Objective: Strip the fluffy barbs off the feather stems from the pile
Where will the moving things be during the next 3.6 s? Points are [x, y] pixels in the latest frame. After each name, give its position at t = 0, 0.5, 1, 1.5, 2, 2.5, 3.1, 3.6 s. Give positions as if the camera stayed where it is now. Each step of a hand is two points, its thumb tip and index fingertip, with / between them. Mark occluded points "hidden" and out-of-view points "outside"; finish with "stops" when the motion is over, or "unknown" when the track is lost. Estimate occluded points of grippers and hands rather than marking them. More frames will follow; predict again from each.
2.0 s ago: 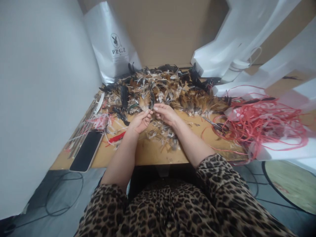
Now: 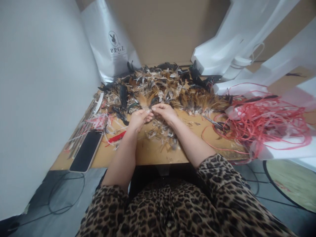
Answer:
bunch of golden-brown feathers: [143, 102] [132, 100] [138, 102] [147, 105] [140, 104] [143, 104] stops
dark feather: [154, 102] [150, 121] [152, 112] [156, 108] [148, 104] [152, 107] stops
left hand: [150, 111]/[151, 113] [141, 106]/[142, 106] [146, 110]/[147, 110] [152, 115]/[153, 116] [147, 112]/[147, 112] [149, 111]/[150, 112] stops
right hand: [153, 109]/[154, 109] [156, 119]/[153, 118] [158, 113]/[156, 114] [158, 112]/[158, 111] [149, 112]/[150, 109] [155, 105]/[158, 107] [154, 106]/[155, 108] [153, 107]/[155, 109]

